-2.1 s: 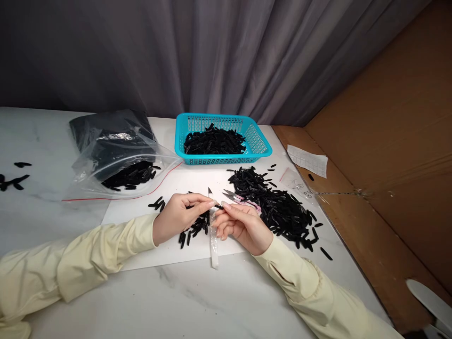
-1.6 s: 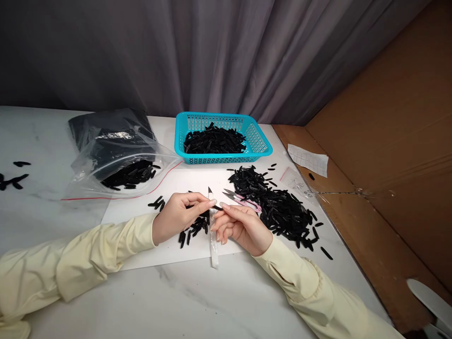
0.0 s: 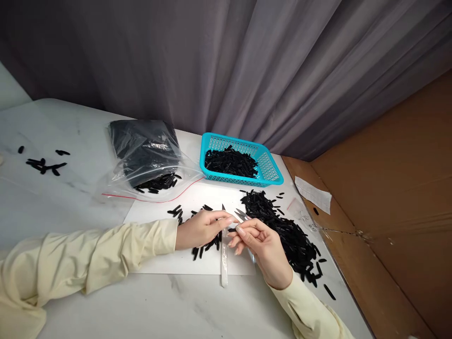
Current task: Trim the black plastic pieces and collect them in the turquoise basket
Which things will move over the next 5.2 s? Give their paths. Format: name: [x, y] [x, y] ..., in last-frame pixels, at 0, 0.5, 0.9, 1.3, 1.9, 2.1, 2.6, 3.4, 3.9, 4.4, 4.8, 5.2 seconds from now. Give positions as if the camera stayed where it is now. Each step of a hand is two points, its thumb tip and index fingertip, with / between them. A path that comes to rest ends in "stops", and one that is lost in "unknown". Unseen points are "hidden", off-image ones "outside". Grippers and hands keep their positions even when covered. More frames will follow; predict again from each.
left hand: [233, 219]/[238, 225] [230, 236]/[240, 228] [230, 237]/[241, 228] [227, 234]/[240, 226] [227, 235]/[240, 228] [228, 236]/[240, 230] [230, 237]/[240, 229] [230, 233]/[240, 237] [230, 233]/[240, 232] [230, 234]/[242, 230] stops
right hand: [238, 228]/[238, 231] [243, 236]/[244, 231] [239, 237]/[240, 233] [241, 242]/[240, 233] [243, 243]/[243, 238] [243, 240]/[240, 234] [241, 238]/[240, 238] [245, 230]/[247, 238] [247, 230]/[243, 236] [245, 234]/[246, 231] stops

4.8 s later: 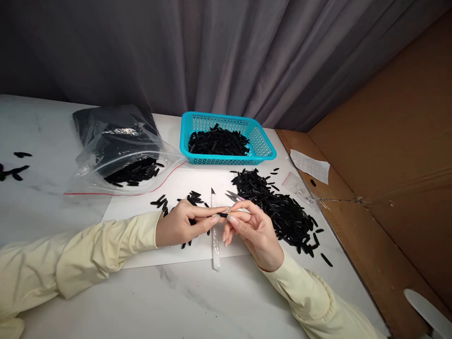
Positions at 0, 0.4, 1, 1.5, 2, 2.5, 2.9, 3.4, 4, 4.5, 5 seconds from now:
black plastic piece: [223, 216] [223, 215] [223, 217] [223, 217] [237, 154] hidden hidden hidden hidden hidden hidden
black plastic piece: hidden hidden hidden hidden hidden hidden [198, 201] [223, 210] [224, 210] [219, 215] [221, 210]
left hand: [216, 217]/[229, 213] [215, 218]/[231, 211] [215, 220]/[231, 213] [215, 220]/[231, 215] [204, 183]/[223, 197] [198, 175]/[192, 201] [203, 176]/[216, 204] [216, 212]/[226, 206] [219, 215]/[226, 204] stops
right hand: [231, 217]/[234, 213] [231, 217]/[235, 213] [231, 220]/[237, 215] [231, 219]/[236, 215] [243, 153]/[247, 150] [194, 198]/[189, 201] [203, 196]/[208, 205] [227, 207]/[229, 214] [227, 207]/[227, 210] [225, 219]/[217, 210] [228, 214]/[225, 205]

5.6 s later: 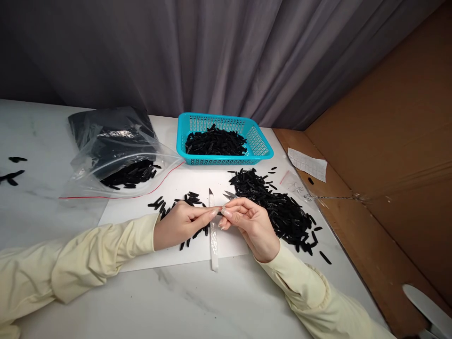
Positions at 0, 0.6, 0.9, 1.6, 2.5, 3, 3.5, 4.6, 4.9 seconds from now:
black plastic piece: [220, 213] [219, 212] [219, 210] [218, 208] [219, 210] [228, 199] [260, 180] hidden hidden
left hand: [213, 213]/[219, 225] [213, 214]/[225, 205] [210, 213]/[224, 204] [210, 213]/[224, 202] [210, 214]/[225, 201] [209, 209]/[221, 201] [208, 202]/[219, 205] [175, 208]/[187, 187] [164, 210]/[168, 184]
right hand: [224, 212]/[228, 209] [225, 214]/[230, 202] [225, 215]/[230, 201] [226, 213]/[232, 196] [226, 214]/[237, 199] [235, 203]/[245, 193] [263, 183]/[267, 175] [266, 186]/[259, 179] [265, 186]/[256, 179]

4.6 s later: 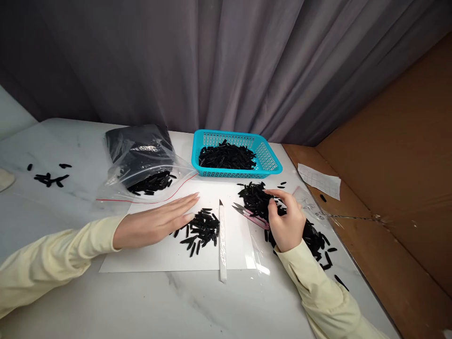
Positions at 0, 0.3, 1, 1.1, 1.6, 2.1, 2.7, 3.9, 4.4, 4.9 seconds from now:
handful of black plastic pieces: [202, 227] [202, 227] [221, 243] [224, 243] [218, 243] [193, 216] [173, 209] hidden hidden [165, 208]
left hand: [189, 215]/[199, 197] [178, 217]/[182, 193] [222, 238]/[223, 225] [222, 236]/[223, 226] [222, 234]/[215, 234] [209, 206]/[204, 207] [195, 181]/[195, 188] unknown
right hand: [275, 200]/[268, 193] [273, 201]/[265, 193] [268, 205]/[257, 200] [268, 205]/[257, 201] [266, 206]/[255, 205] [266, 207]/[253, 205] [265, 208]/[253, 207] [165, 243]/[160, 212] [163, 203]/[176, 205] [170, 194]/[167, 201]

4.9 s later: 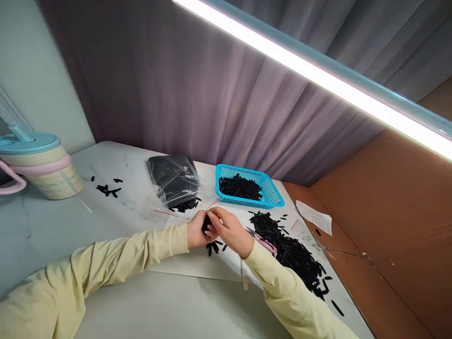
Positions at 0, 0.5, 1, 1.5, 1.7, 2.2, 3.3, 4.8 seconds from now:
handful of black plastic pieces: [207, 223] [217, 223] [217, 220] [216, 219] [216, 217] [220, 219] [221, 221] [220, 223]
black plastic piece: hidden hidden hidden [236, 226] [236, 226] [235, 223] [235, 227] [260, 219]
left hand: [221, 211]/[226, 215] [234, 216]/[224, 222] [230, 215]/[226, 221] [228, 213]/[225, 218] [227, 209]/[227, 216] [233, 217]/[226, 222] [235, 224]/[227, 228] [233, 226]/[235, 231]
right hand: [210, 213]/[206, 218] [225, 219]/[223, 220] [229, 210]/[228, 215] [238, 222]/[237, 226] [239, 221]/[239, 228] [239, 224]/[237, 223] [240, 228]/[236, 221] [265, 221]/[260, 222]

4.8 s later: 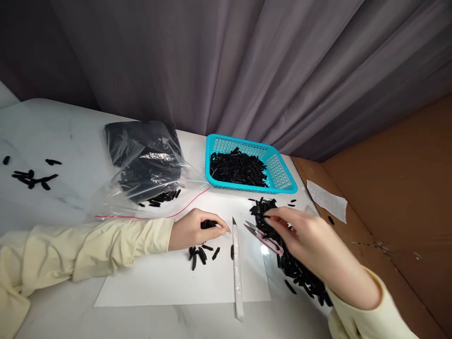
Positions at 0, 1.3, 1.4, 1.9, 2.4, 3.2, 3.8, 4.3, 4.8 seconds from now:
handful of black plastic pieces: [208, 224] [207, 226] [207, 227] [205, 229] [206, 229] [206, 229] [206, 233] stops
right hand: [275, 223]/[266, 222] [233, 239]/[230, 228] [235, 238]/[235, 230] [240, 231]/[238, 231] [238, 233]/[238, 230] [239, 233]/[238, 230] [238, 235]/[238, 231] [237, 236]/[235, 232] [235, 239]/[235, 231]

